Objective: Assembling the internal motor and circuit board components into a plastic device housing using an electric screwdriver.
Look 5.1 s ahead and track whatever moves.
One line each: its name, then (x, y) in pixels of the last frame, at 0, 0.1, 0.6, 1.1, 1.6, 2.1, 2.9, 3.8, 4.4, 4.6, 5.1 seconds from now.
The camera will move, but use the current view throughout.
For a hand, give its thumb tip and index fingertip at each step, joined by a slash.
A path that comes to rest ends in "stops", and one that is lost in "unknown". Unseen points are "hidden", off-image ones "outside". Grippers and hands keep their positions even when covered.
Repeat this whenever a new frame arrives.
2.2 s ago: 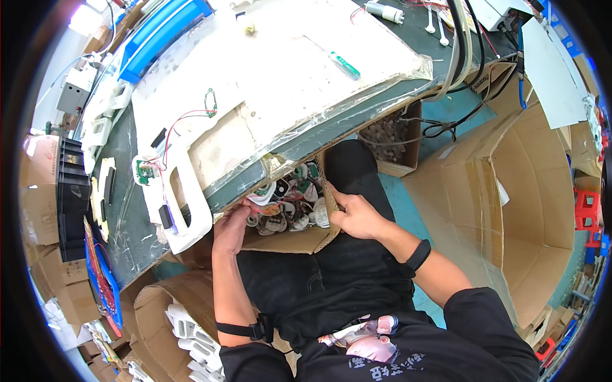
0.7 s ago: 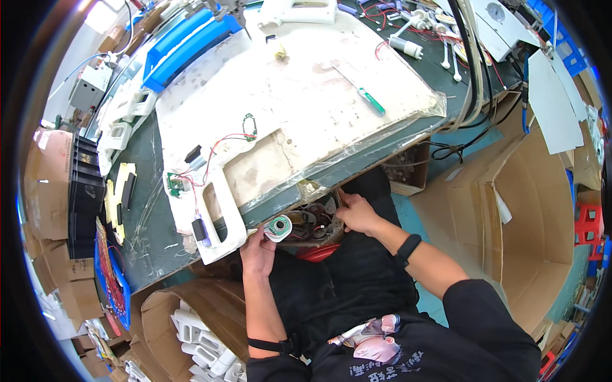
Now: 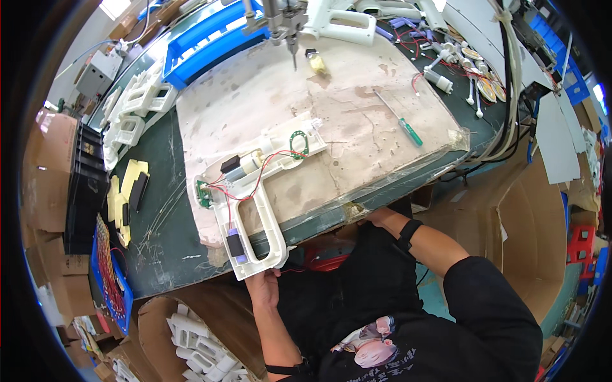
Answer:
white round plastic cap: (283, 258) (281, 260) (262, 259) (280, 256) (305, 237) (336, 265) (316, 211) (318, 162) (339, 185) (340, 179) (342, 179)
green ring circuit board with loose red lead: (278, 250) (275, 252) (262, 258) (281, 255) (305, 236) (337, 264) (316, 212) (317, 161) (336, 181) (337, 175) (340, 173)
green hanging electric screwdriver: (282, 14) (282, 14) (282, 14) (282, 14) (282, 14) (282, 14) (324, 15) (350, 38) (314, 27) (310, 22) (311, 29)
left hand: (262, 258)/(261, 252) (263, 259)/(262, 254) (246, 262)/(251, 265) (263, 260)/(263, 262) (305, 246)/(306, 232) (330, 266)/(339, 258) (325, 222)/(325, 202) (324, 165)/(320, 139) (338, 180)/(340, 172) (336, 171)/(344, 169) (328, 169)/(348, 165)
right hand: (345, 199)/(343, 194) (350, 200)/(348, 194) (357, 171)/(358, 162) (345, 165)/(345, 156) (387, 225)/(378, 219) (438, 164)/(442, 64) unknown

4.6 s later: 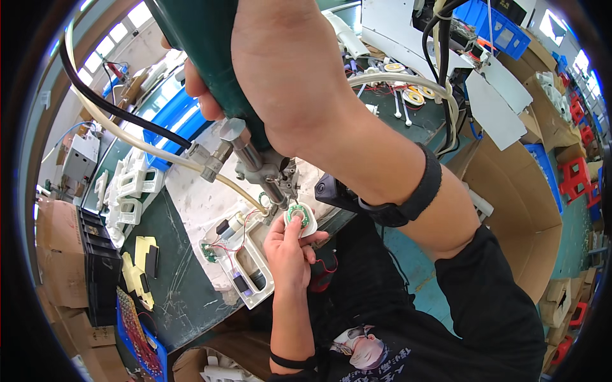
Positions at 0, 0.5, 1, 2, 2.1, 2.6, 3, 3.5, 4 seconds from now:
white round plastic cap: (300, 220) (301, 219) (302, 218) (303, 218) (304, 218) (303, 217) (303, 219) (302, 217) (315, 269)
green ring circuit board with loose red lead: (297, 217) (298, 215) (299, 215) (300, 215) (301, 215) (301, 214) (300, 216) (299, 214) (315, 266)
green hanging electric screwdriver: (244, 115) (245, 120) (247, 118) (253, 115) (253, 116) (255, 116) (253, 123) (253, 118) (244, 86)
left hand: (295, 215)/(302, 211) (289, 215)/(303, 208) (288, 214)/(305, 207) (290, 214)/(306, 207) (289, 215)/(305, 208) (290, 214)/(305, 207) (290, 216)/(305, 207) (289, 214)/(305, 207) (300, 261)/(316, 250)

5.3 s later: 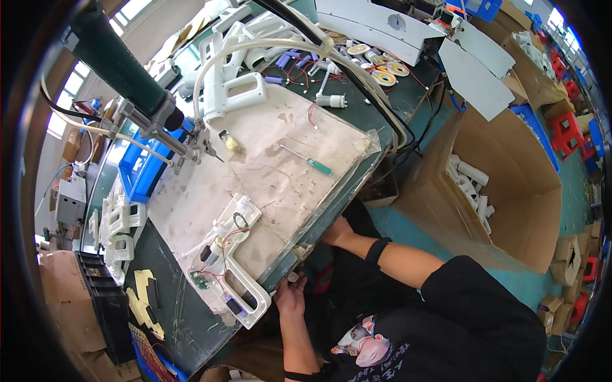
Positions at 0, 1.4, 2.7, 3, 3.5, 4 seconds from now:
white round plastic cap: (293, 277) (180, 270) (201, 243) (203, 242) (207, 245) (212, 246)
green ring circuit board wired to housing: (240, 222) (241, 226) (202, 242) (203, 241) (207, 244) (210, 244)
left hand: (283, 272)/(281, 267) (176, 269)/(170, 248) (207, 247)/(196, 223) (208, 245)/(198, 223) (206, 247)/(202, 227) (203, 242)/(205, 224)
right hand: (316, 226)/(315, 226) (242, 224)/(250, 215) (210, 240)/(203, 232) (210, 239)/(207, 232) (210, 240)/(216, 231) (125, 138)/(166, 57)

